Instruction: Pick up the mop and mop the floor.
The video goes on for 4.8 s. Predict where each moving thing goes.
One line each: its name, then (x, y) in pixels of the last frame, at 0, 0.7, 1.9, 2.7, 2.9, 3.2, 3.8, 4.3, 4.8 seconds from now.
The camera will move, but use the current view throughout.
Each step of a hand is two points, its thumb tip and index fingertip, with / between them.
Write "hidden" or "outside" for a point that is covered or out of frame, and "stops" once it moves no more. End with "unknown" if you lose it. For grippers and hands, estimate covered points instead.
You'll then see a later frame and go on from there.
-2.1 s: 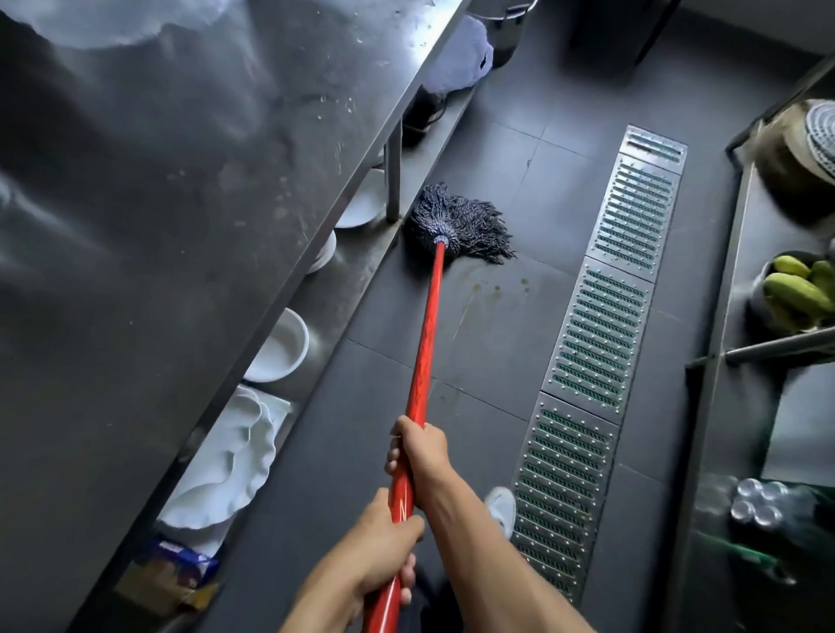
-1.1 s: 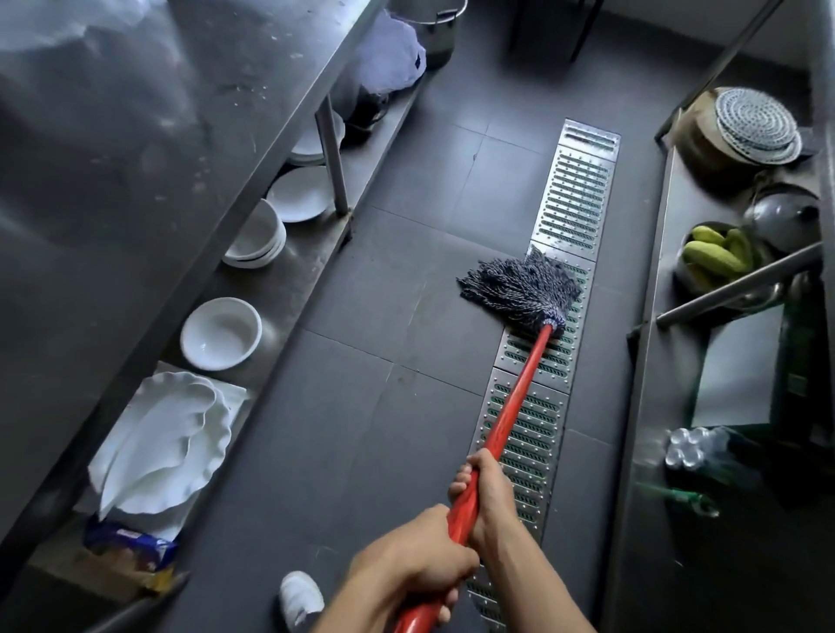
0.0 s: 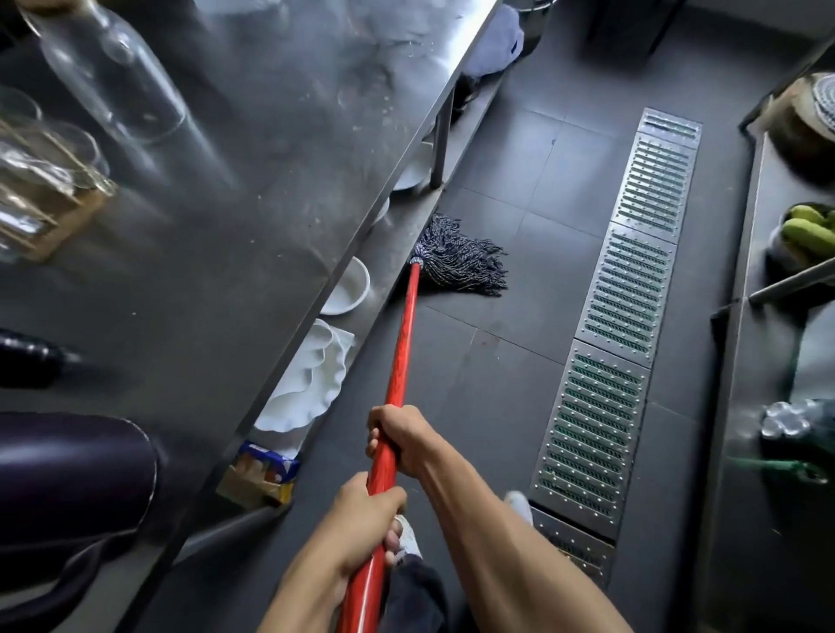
red-handled string mop: (398, 378) (581, 505) outside outside outside outside outside outside outside
left hand: (401, 510)/(399, 499) outside outside outside outside outside outside outside unknown
right hand: (370, 430)/(375, 422) (528, 544)/(540, 546) outside outside outside outside outside outside outside

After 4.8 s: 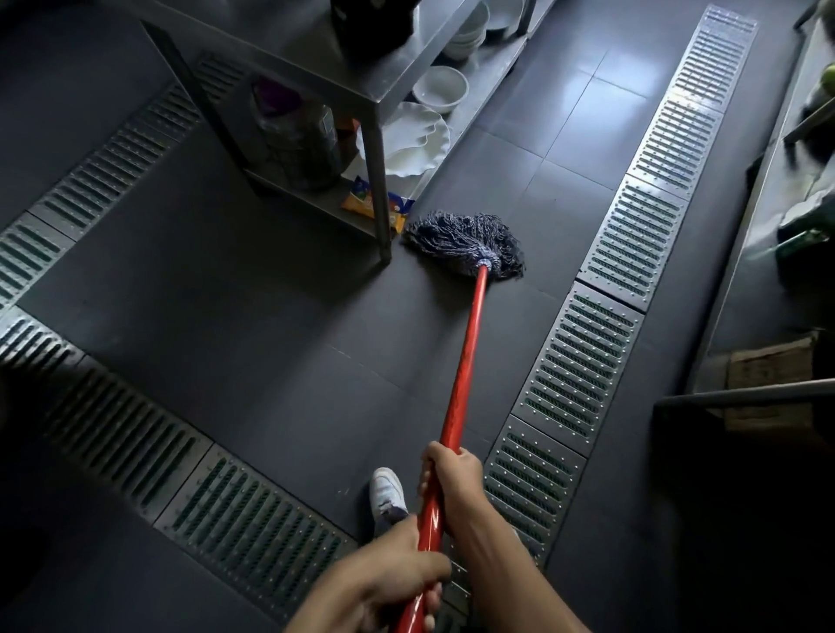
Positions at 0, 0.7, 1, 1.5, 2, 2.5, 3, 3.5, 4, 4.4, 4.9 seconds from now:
red-handled string mop: (462, 389) (601, 477) (501, 526) (286, 627) outside (596, 598) outside outside outside outside outside
left hand: (445, 575)/(455, 523) outside outside outside outside outside outside outside outside outside outside
right hand: (425, 461)/(427, 459) (550, 532)/(562, 536) (449, 581)/(459, 588) outside outside outside outside outside outside outside outside

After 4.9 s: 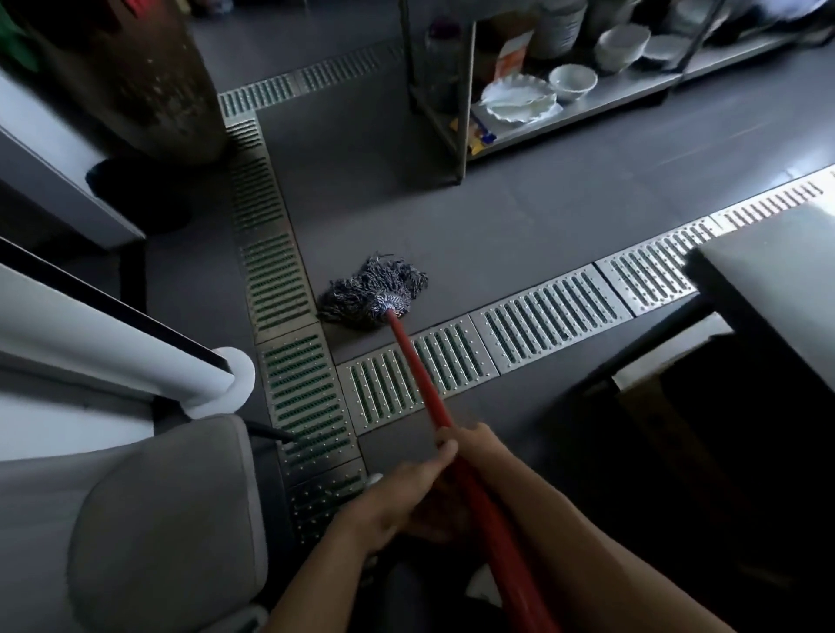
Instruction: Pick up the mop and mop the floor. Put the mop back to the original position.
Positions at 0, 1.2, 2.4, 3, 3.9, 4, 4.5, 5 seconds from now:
red-handled string mop: (428, 389) (574, 563) outside outside hidden hidden hidden hidden
left hand: (460, 447)/(471, 491) (597, 622)/(552, 566) outside outside unknown
right hand: (440, 442)/(443, 450) outside outside unknown

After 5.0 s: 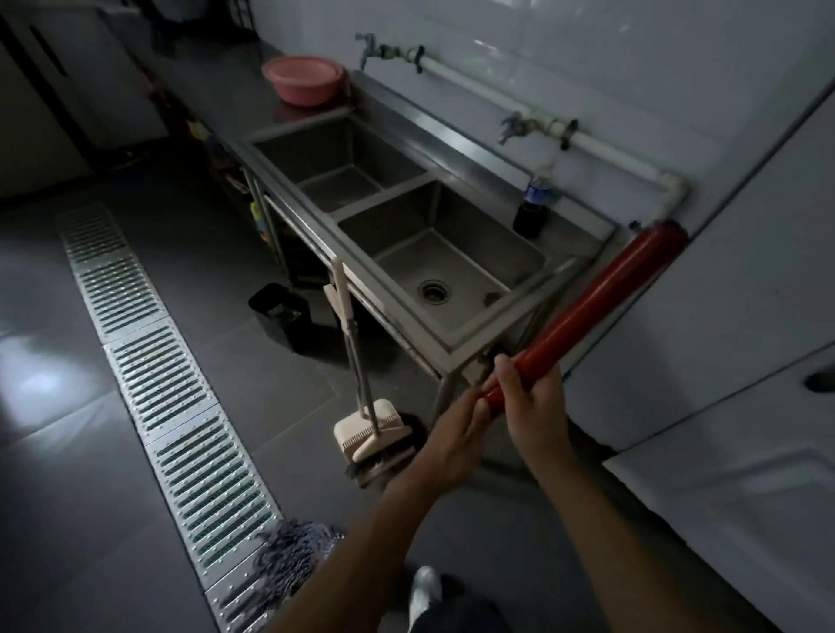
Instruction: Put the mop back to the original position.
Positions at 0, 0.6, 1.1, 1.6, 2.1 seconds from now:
red-handled string mop: (470, 415) (603, 309) (644, 276) (633, 278) (614, 278)
left hand: (488, 403)/(506, 393) (538, 344)/(551, 346) (524, 357)/(534, 354) (493, 384)/(510, 365) (467, 378)/(476, 368)
right hand: (500, 360)/(499, 368) (635, 229)/(633, 237) (676, 210)/(683, 205) (679, 215)/(695, 225) (664, 216)/(669, 242)

